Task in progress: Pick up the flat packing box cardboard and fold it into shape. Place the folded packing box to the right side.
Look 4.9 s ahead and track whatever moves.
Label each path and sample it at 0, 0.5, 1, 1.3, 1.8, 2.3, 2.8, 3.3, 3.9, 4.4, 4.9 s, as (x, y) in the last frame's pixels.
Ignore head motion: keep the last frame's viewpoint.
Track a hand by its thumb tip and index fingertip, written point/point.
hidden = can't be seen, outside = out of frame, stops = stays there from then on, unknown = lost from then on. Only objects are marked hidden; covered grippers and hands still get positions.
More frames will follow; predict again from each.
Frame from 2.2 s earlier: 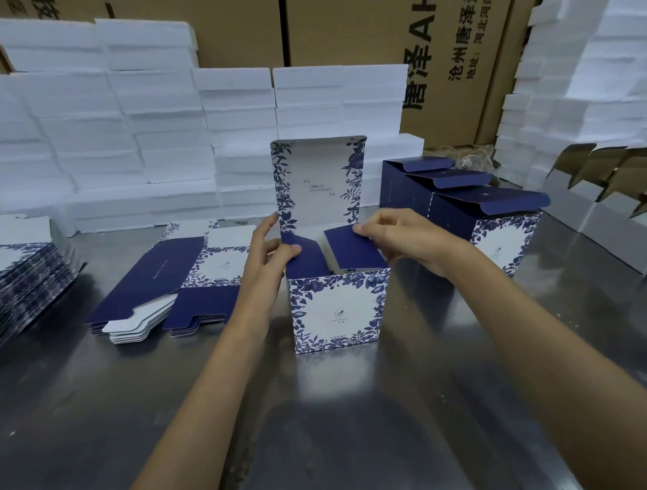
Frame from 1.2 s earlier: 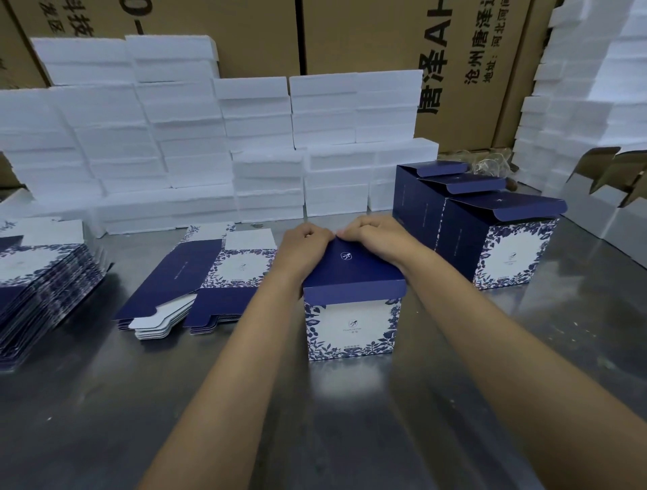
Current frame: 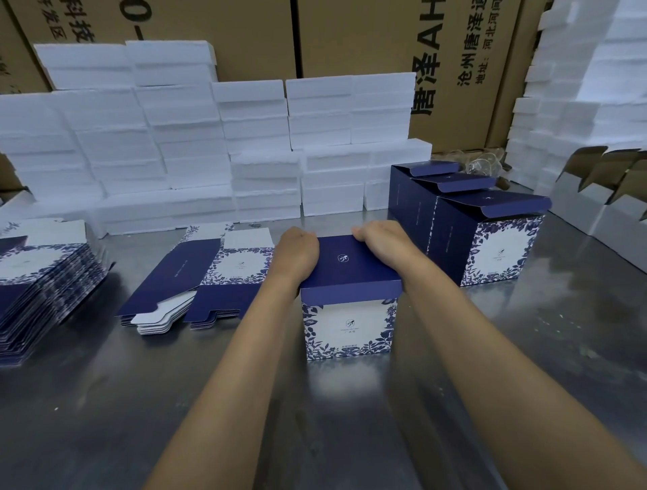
navy floral packing box: (349, 298) (344, 287) (344, 282) (343, 282) (345, 281) (347, 280) (388, 241) (383, 203) (380, 196) (375, 199) (375, 199)
left hand: (307, 235)/(310, 241) (302, 228)/(301, 229) (346, 275)/(337, 265) (342, 269)/(339, 265) (331, 270)/(335, 258) (324, 271)/(323, 258) (373, 231)/(375, 219) (375, 192)/(379, 185) (369, 192)/(372, 176) (314, 260)/(323, 243) (269, 284)/(225, 259)
right hand: (358, 233)/(362, 238) (340, 270)/(341, 259) (344, 277)/(344, 262) (344, 272)/(345, 262) (359, 273)/(353, 259) (364, 267)/(355, 257) (362, 262)/(386, 220) (364, 220)/(385, 185) (363, 221)/(379, 179) (306, 288)/(310, 269) (277, 303)/(268, 289)

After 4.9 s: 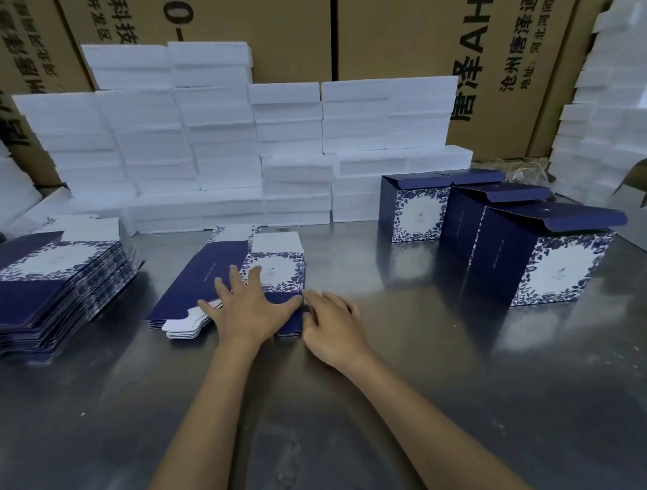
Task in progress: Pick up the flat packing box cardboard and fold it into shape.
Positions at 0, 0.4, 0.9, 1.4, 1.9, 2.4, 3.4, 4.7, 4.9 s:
navy floral packing box: (236, 277) (233, 277) (222, 269) (328, 241) (361, 254) (380, 262) (359, 284) (389, 268) (391, 259)
left hand: (301, 293)/(256, 264) (296, 289)/(256, 259) (283, 257)/(248, 229) (304, 256)/(291, 228) (300, 255)/(298, 233) (380, 284)/(327, 246) (314, 258)/(315, 267) (338, 281)/(321, 249) (361, 299)/(349, 257)
right hand: (310, 313)/(300, 297) (307, 309)/(303, 285) (288, 244)/(271, 259) (378, 257)/(370, 241) (420, 255)/(403, 247) (371, 359)/(386, 374) (409, 282)/(398, 274) (444, 264)/(431, 266) (455, 245)/(428, 254)

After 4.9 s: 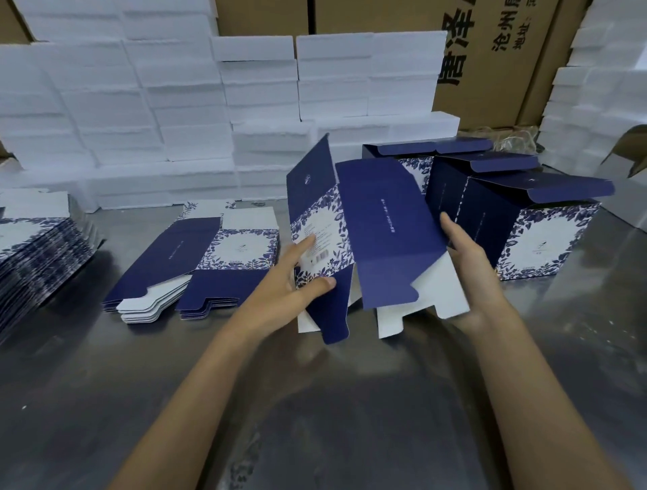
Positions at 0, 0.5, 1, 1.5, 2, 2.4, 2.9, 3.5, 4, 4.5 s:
navy floral packing box: (366, 234) (334, 248) (336, 251) (339, 246) (338, 247) (339, 248) (337, 249) (341, 251) stops
left hand: (331, 278)/(320, 233) (327, 256)/(312, 216) (325, 259)/(313, 224) (328, 253)/(317, 218) (328, 253)/(315, 217) (329, 254)/(317, 216) (326, 251)/(315, 217) (342, 296)/(318, 207) (337, 251)/(334, 231) (334, 249)/(334, 234)
right hand: (432, 219)/(403, 229) (363, 277)/(352, 234) (342, 285)/(361, 244) (362, 291)/(391, 298) (363, 280)/(392, 290) (362, 279)/(390, 290) (366, 254)/(397, 274) (348, 251)/(352, 225) (348, 250)/(345, 232) (349, 250)/(348, 234)

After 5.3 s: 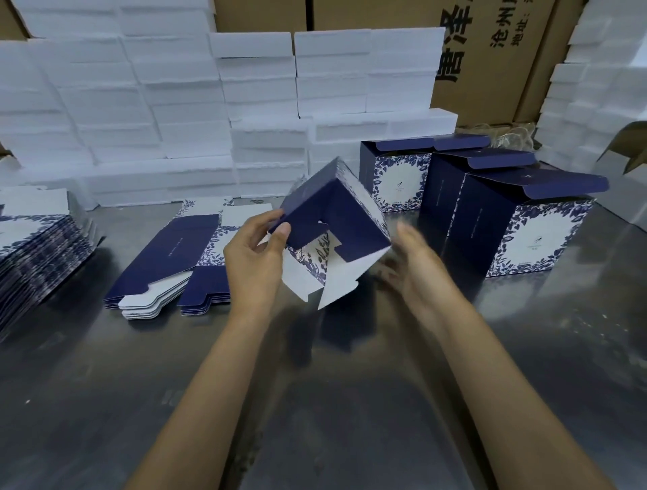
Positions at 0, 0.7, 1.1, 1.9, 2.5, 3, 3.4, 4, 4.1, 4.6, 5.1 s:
navy floral packing box: (332, 227) (326, 237) (327, 238) (341, 249) (344, 248) (343, 245) (342, 244) (348, 238) (351, 238) (352, 239) (335, 215)
left hand: (285, 228)/(285, 212) (332, 301)/(332, 327) (319, 232)/(307, 209) (339, 243)/(340, 228) (324, 243)/(326, 226) (338, 261)/(329, 229) (346, 280)/(330, 225) (332, 280)/(318, 210) (335, 279)/(322, 211) (332, 274)/(319, 205) (271, 211)/(260, 205)
right hand: (391, 224)/(382, 218) (347, 251)/(344, 222) (345, 278)/(340, 224) (345, 244)/(349, 234) (359, 244)/(356, 225) (391, 224)/(384, 205) (380, 300)/(362, 237) (359, 254)/(370, 234) (363, 251)/(374, 236) (363, 249)/(375, 240) (395, 241)/(381, 228)

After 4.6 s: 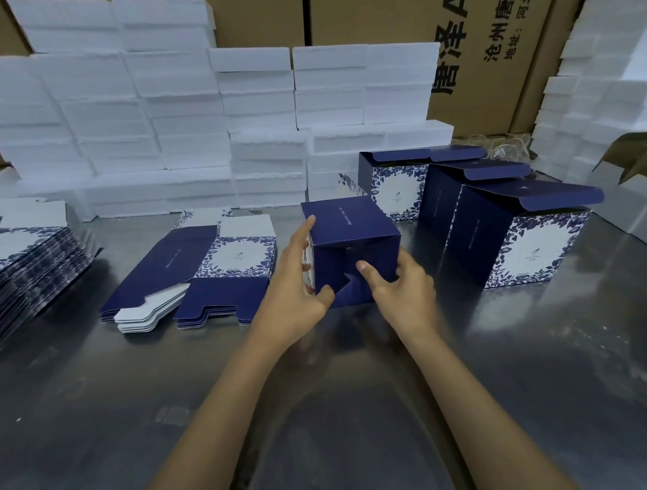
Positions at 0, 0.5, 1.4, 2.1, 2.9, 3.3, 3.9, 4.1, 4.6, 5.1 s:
navy floral packing box: (350, 251) (333, 227) (352, 262) (357, 264) (354, 268) (347, 270) (345, 279) (345, 282) (348, 285) (351, 284)
left hand: (330, 286)/(317, 217) (269, 224)/(258, 217) (330, 228)/(308, 251) (315, 231)/(306, 251) (306, 221)/(301, 232) (322, 231)/(305, 224) (314, 240)/(301, 228) (315, 241)/(301, 226) (316, 246)/(303, 228) (313, 235)/(292, 209)
right hand: (361, 261)/(373, 251) (393, 253)/(378, 240) (386, 238)/(390, 194) (382, 242)/(383, 205) (384, 247)/(374, 212) (376, 223)/(372, 205) (377, 246)/(418, 262) (377, 244)/(424, 261) (378, 222)/(408, 239) (377, 220)/(380, 222)

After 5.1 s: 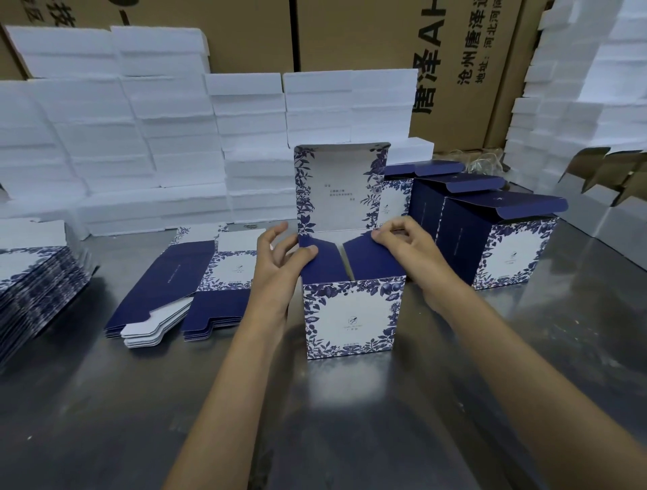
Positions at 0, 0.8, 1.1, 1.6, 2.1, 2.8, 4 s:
navy floral packing box: (350, 291) (354, 299) (354, 298) (353, 300) (352, 297) (361, 302) (360, 299)
left hand: (313, 247)/(292, 223) (329, 232)/(329, 238) (328, 233)/(332, 238) (313, 228)/(308, 243) (307, 227)/(303, 234) (357, 294)/(356, 280) (332, 293)/(331, 283)
right hand: (371, 231)/(373, 233) (346, 229)/(348, 237) (338, 232)/(341, 241) (354, 227)/(372, 238) (336, 252)/(345, 249) (359, 292)/(361, 280) (383, 286)/(374, 273)

